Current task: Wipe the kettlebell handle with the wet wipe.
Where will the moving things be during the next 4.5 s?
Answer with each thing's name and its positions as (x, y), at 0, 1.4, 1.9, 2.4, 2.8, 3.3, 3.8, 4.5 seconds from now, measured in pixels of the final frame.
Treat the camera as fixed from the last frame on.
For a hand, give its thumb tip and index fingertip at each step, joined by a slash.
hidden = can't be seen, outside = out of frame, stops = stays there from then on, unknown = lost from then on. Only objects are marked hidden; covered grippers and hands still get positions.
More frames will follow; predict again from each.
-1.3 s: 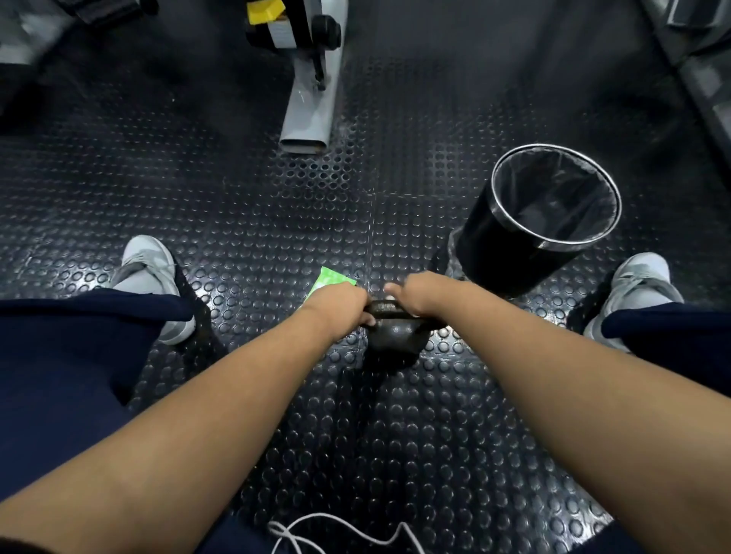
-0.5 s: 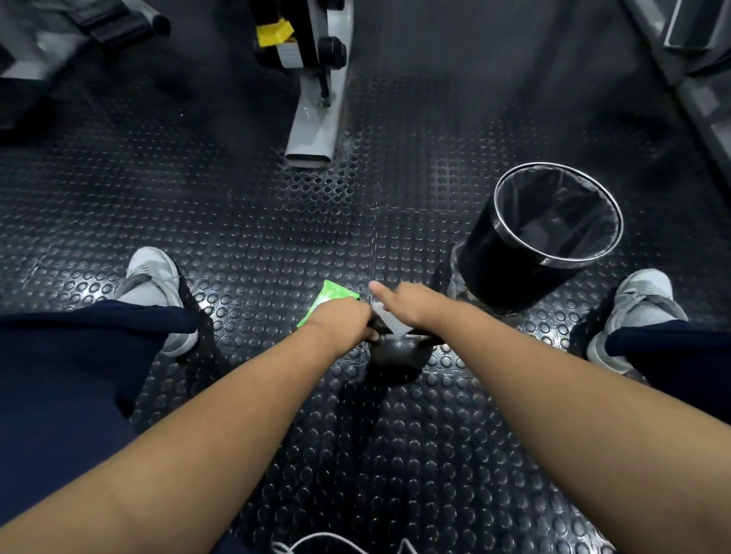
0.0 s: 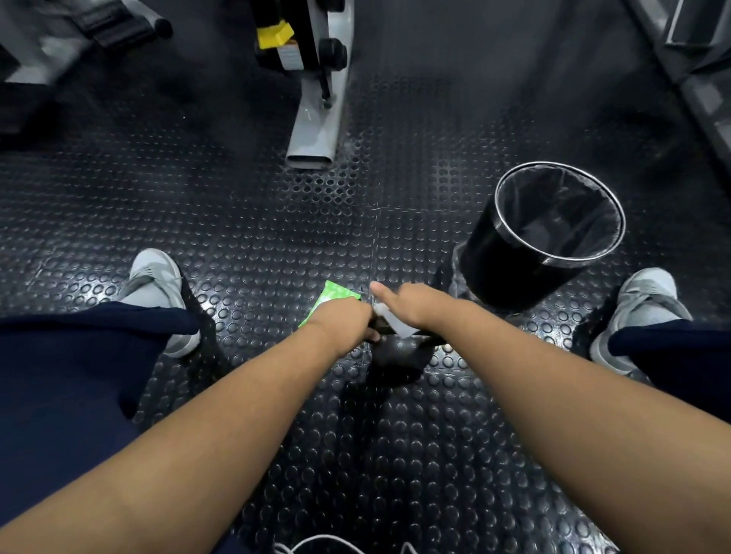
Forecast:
white wet wipe: (395, 322) (389, 323) (419, 354) (381, 335) (388, 335) (383, 327) (384, 327) (428, 329)
right hand: (375, 285)/(402, 303) (377, 307)/(392, 327) (438, 346)/(433, 351) (393, 353)/(384, 333) (402, 343)/(400, 325) (392, 326)/(385, 316) (402, 283)/(388, 307) (456, 285)/(440, 288)

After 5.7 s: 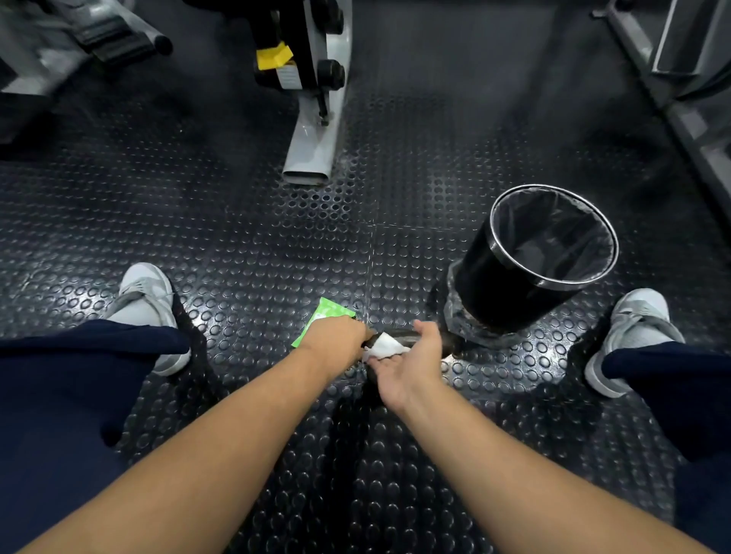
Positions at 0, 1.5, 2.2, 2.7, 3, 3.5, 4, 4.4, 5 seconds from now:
white wet wipe: (386, 347) (390, 345) (411, 346) (410, 342) (400, 341) (412, 339) (404, 339) (413, 339) (388, 346)
left hand: (360, 345)/(360, 340) (359, 346)/(358, 344) (370, 353)/(361, 342) stops
right hand: (406, 320)/(388, 332) (415, 294)/(392, 322) (432, 304)/(413, 322) (458, 314)/(416, 324) (455, 313)/(407, 325) (472, 315)/(422, 324) (456, 317)/(406, 326) (468, 319)/(418, 325) (438, 320)/(389, 333)

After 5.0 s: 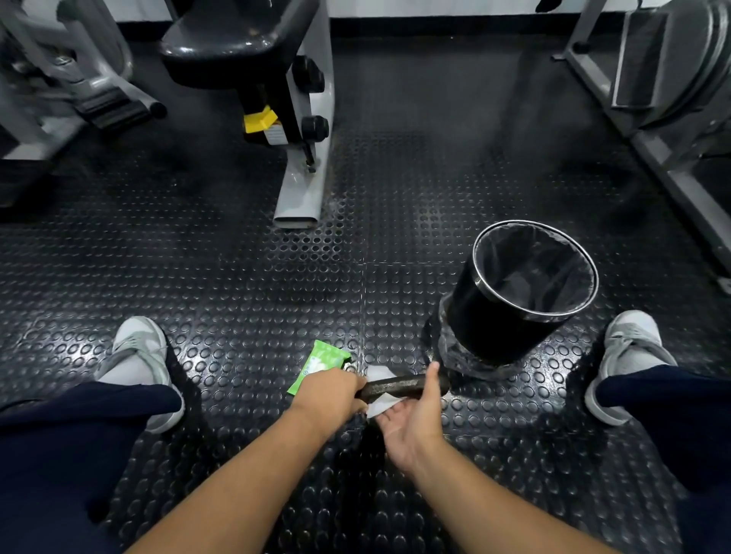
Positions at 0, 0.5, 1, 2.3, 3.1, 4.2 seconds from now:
white wet wipe: (382, 391) (390, 389) (408, 384) (410, 393) (392, 394) (384, 399)
right hand: (429, 361)/(383, 376) (442, 359)/(398, 371) (453, 358)/(409, 369) (457, 352)/(419, 364) (433, 356)/(396, 370) (418, 358)/(377, 378)

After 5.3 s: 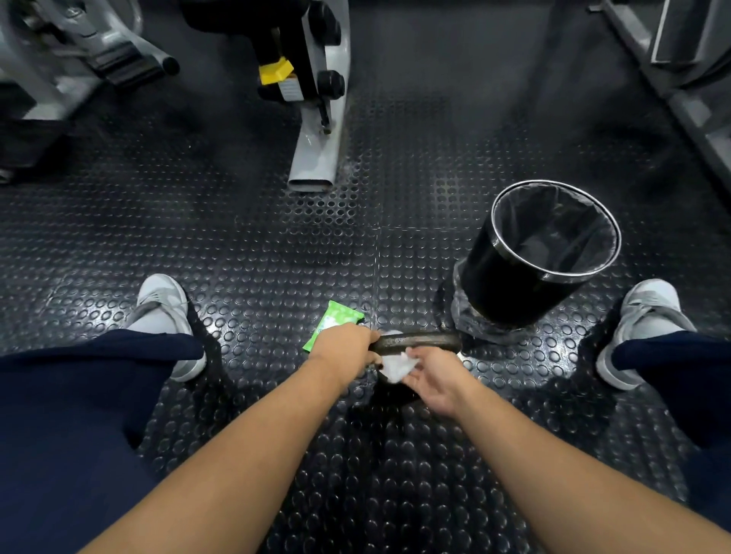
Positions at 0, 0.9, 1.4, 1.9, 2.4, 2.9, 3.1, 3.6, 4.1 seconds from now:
white wet wipe: (396, 364) (308, 285) (384, 335) (375, 329) (376, 334) (378, 339) (380, 331) (372, 365) (376, 336)
left hand: (378, 353)/(374, 342) (308, 305)/(315, 304) (404, 343)/(368, 331) (399, 295)/(386, 339) (377, 295)/(397, 347) (389, 281)/(383, 314) (416, 323)/(379, 333) (372, 304)/(391, 345) (402, 330)/(377, 339)
right hand: (408, 357)/(401, 356) (394, 354)/(392, 328) (413, 363)/(399, 333) (401, 347)/(402, 337) (396, 348)/(398, 334) (399, 348)/(402, 336) (397, 360)/(381, 332) (396, 346)/(398, 333) (411, 360)/(402, 342)

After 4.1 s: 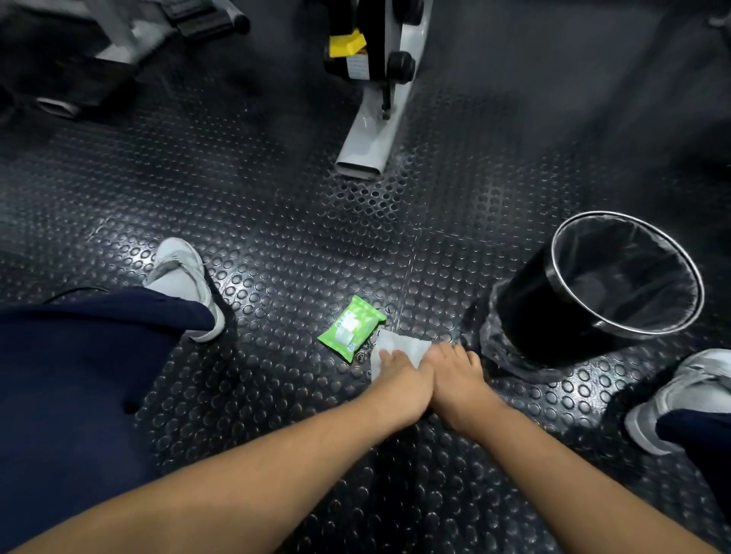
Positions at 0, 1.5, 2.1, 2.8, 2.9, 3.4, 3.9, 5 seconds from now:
white wet wipe: (397, 348) (393, 377) (394, 372) (389, 378) (392, 380) (393, 376) (386, 382) (389, 372)
left hand: (426, 350)/(397, 351) (389, 338)/(402, 355) (390, 336)/(402, 353) (397, 338)/(404, 358) (396, 338)/(407, 356) (395, 339)/(404, 358) (404, 330)/(411, 357) (421, 307)/(412, 348)
right hand: (429, 382)/(423, 359) (415, 364)/(418, 349) stops

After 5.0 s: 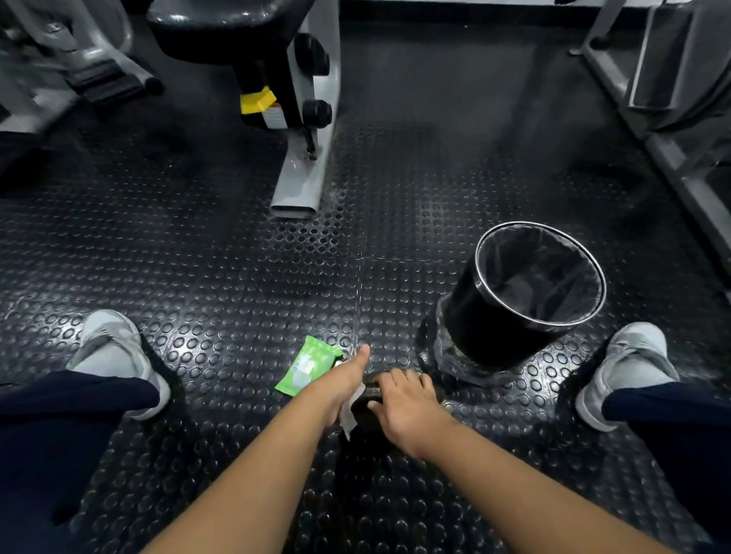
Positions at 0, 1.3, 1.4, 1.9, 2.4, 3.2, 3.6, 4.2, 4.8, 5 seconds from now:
white wet wipe: (349, 410) (344, 417) (343, 421) (350, 418) (343, 422) (341, 411) (348, 426) (331, 416) (326, 404) (334, 400)
left hand: (368, 339)/(369, 379) (366, 336)/(368, 371) (368, 336)/(365, 372) (361, 353)/(374, 400) (365, 347)/(378, 394) (358, 329)/(385, 379) (365, 353)/(373, 394) (386, 357)/(371, 396) (402, 353)/(367, 396) (396, 344)/(364, 395)

